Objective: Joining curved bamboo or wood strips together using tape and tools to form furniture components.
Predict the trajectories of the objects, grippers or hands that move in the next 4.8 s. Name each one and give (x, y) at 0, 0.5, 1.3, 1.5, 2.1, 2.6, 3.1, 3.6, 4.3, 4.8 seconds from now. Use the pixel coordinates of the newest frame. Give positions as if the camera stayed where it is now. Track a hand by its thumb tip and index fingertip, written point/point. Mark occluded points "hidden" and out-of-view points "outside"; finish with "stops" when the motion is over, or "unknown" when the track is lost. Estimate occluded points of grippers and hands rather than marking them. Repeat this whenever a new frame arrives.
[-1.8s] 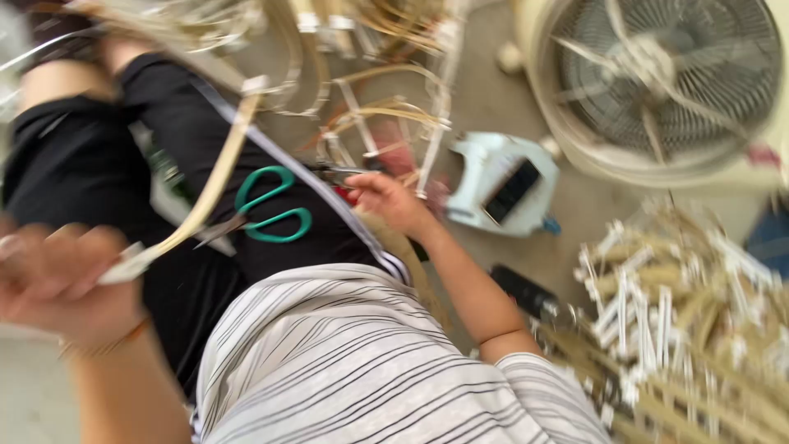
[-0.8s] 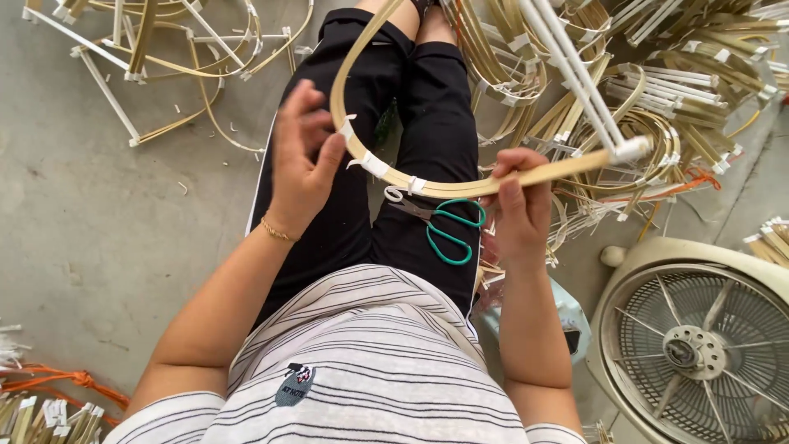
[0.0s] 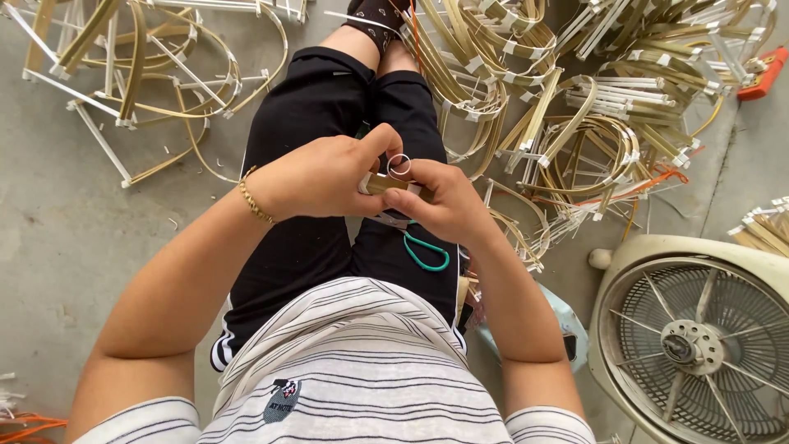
U-shaped bamboo frame with white crossbars: (387, 185) (373, 156) (362, 169) (372, 173) (355, 170) (365, 180) (366, 170) (370, 180) (388, 162) (382, 146)
white binding strip: (399, 166) (390, 152) (385, 181) (396, 157) (369, 173) (379, 177) (390, 157) (400, 178) (459, 120) (420, 128)
left hand: (386, 204)/(392, 154) (371, 174)/(374, 160) (373, 185)/(367, 161) (380, 191)/(377, 153) (370, 188)/(358, 189) (361, 196)/(370, 179) (363, 189)/(369, 167) (358, 193)/(371, 179) (379, 177)/(389, 154) (375, 162)/(378, 137)
right hand: (390, 197)/(386, 183) (400, 125)/(402, 125) (392, 173)/(381, 159) (396, 138)/(397, 136) (384, 176)/(367, 170) (398, 172)/(389, 155) (407, 129)/(408, 120) (404, 163)/(403, 157) (488, 66)/(492, 63) (436, 132)/(445, 99)

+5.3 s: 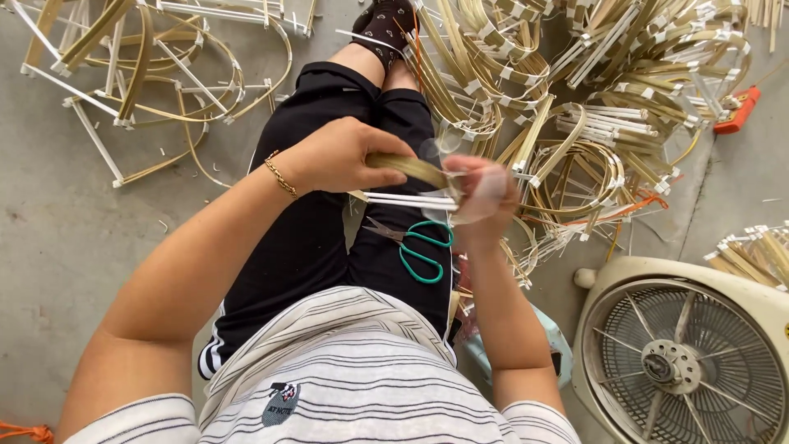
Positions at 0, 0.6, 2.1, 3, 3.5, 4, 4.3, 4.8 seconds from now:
U-shaped bamboo frame with white crossbars: (404, 166) (355, 236) (354, 225) (354, 225) (363, 184) (402, 195) stops
white binding strip: (466, 197) (410, 227) (413, 195) (388, 186) (625, 200) (478, 206) (442, 211) (447, 225)
left hand: (399, 177)/(407, 153) (409, 174)/(417, 205) (356, 163)/(342, 159) (299, 107)/(282, 123) (353, 263)/(350, 241) (384, 188)/(376, 193) (379, 209)/(377, 190) (380, 210)/(380, 192)
right hand: (477, 175)/(477, 168) (436, 207)/(428, 205) (480, 228)/(475, 236) (476, 277)/(462, 280) (654, 249)/(666, 230) (444, 221)/(457, 217) (392, 214)/(398, 221) (396, 208)/(401, 217)

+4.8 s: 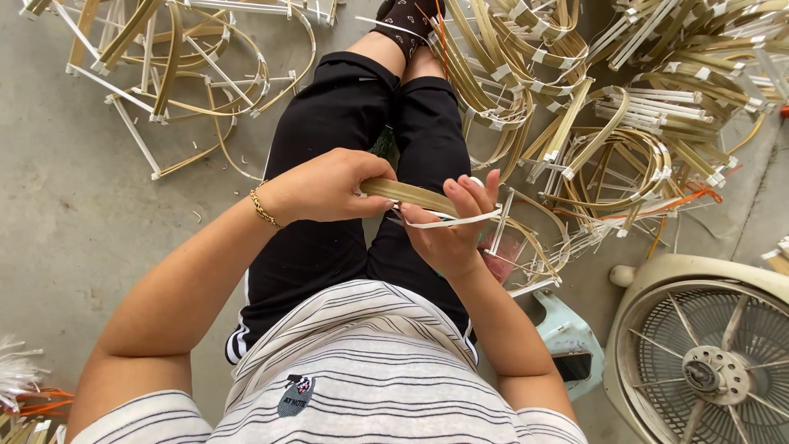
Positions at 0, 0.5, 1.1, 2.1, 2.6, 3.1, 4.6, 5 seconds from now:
white binding strip: (456, 221) (448, 215) (443, 221) (453, 225) (424, 154) (407, 172) (409, 236) (429, 161)
left hand: (387, 207)/(387, 189) (392, 186)/(391, 194) (386, 170)/(399, 173) (397, 200)/(409, 178) (397, 205)/(406, 193) (389, 206)/(399, 185) (394, 195)/(396, 176) (388, 216)/(396, 193)
right hand: (404, 204)/(408, 213) (396, 202)/(403, 215) (391, 201)/(400, 214) (399, 205)/(399, 212) (417, 154)/(433, 159) (408, 161)/(413, 168) (397, 216)/(403, 213) (412, 155)/(411, 162)

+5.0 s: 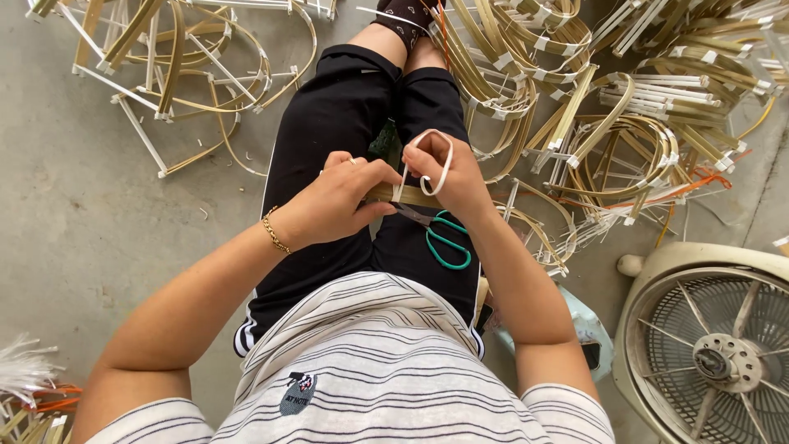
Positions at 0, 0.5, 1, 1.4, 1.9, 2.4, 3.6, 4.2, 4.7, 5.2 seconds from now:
U-shaped bamboo frame with white crossbars: (404, 195) (404, 195) (396, 187) (401, 200) (392, 190) (400, 203) (365, 195) (368, 195) (379, 197) (377, 176)
white binding strip: (429, 158) (418, 157) (408, 205) (404, 147) (403, 209) (414, 167) (366, 172) (386, 181) (398, 166) (399, 202)
left hand: (389, 215)/(396, 191) (386, 203)/(395, 183) (387, 198)/(390, 179) (389, 217)/(393, 190) (389, 203)/(395, 182) (389, 223)/(399, 205) (350, 154)/(364, 150) (356, 158)/(375, 158) (363, 168)/(379, 174) (355, 162)/(373, 177)
right hand: (411, 152)/(410, 160) (439, 124)/(442, 129) (381, 231)/(391, 221) (399, 151)/(405, 167) (420, 198)/(424, 192) (418, 148)/(413, 163) (404, 168)/(381, 179) (418, 223)/(403, 212) (425, 172)/(416, 165) (407, 219)/(398, 217)

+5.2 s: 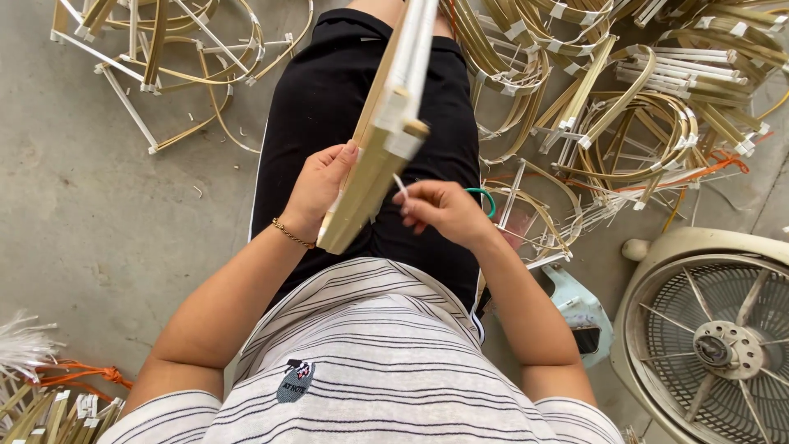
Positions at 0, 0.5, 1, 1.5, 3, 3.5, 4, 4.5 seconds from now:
U-shaped bamboo frame with white crossbars: (376, 160) (394, 161) (406, 170) (395, 167) (382, 174) (402, 183) (407, 171) (405, 152)
white binding strip: (399, 186) (380, 155) (383, 155) (380, 163) (392, 186) (413, 184) (408, 169) (403, 179)
left hand: (353, 145)/(372, 161) (368, 155)/(385, 175) (369, 151)/(383, 175) (368, 152)/(380, 187) (376, 164)/(396, 197) (392, 166)/(409, 195) (389, 157)/(399, 172) (384, 151)/(395, 168)
right hand: (407, 205)/(398, 202) (383, 162)/(388, 148) (389, 160)/(394, 158) (388, 158)/(392, 150) (405, 185)/(397, 179) (421, 177)/(426, 169) (418, 173)/(418, 163) (397, 179)/(405, 162)

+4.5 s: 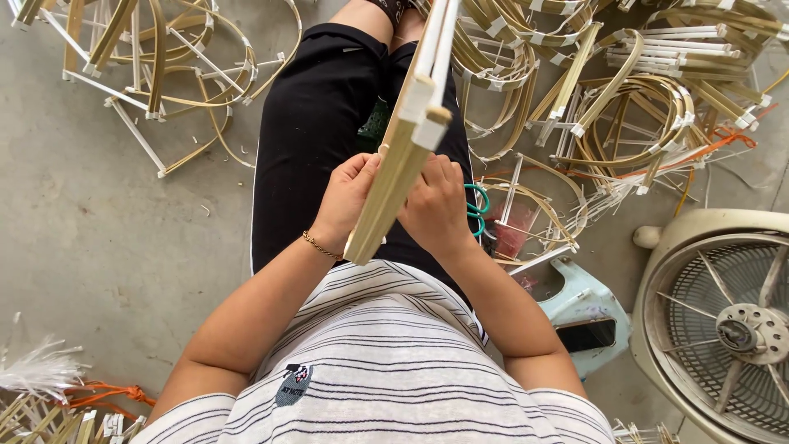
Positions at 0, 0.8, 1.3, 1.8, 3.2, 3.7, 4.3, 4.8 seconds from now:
U-shaped bamboo frame with white crossbars: (397, 154) (363, 157) (374, 162) (340, 154) (355, 172) (364, 206) (373, 203) (399, 172)
white binding strip: (396, 181) (388, 200) (402, 201) (385, 175) hidden hidden hidden hidden
green-handled scissors: (475, 208) (475, 208) (475, 208) (466, 198) (433, 229) (435, 237) (430, 248) (439, 226)
left hand: (376, 154)/(389, 170) (375, 156)/(391, 169) (394, 173)/(404, 190) (365, 141)/(380, 160) (386, 160)/(399, 159) (385, 143)/(396, 145) (388, 130)/(395, 124) (351, 124)/(350, 97)
right hand: (390, 181)/(397, 163) (387, 240)/(395, 236) (435, 204)/(426, 208) (461, 212)/(467, 186) (415, 233)/(422, 201) (416, 252)/(422, 214) (406, 272)/(408, 230) (443, 248)/(432, 214)

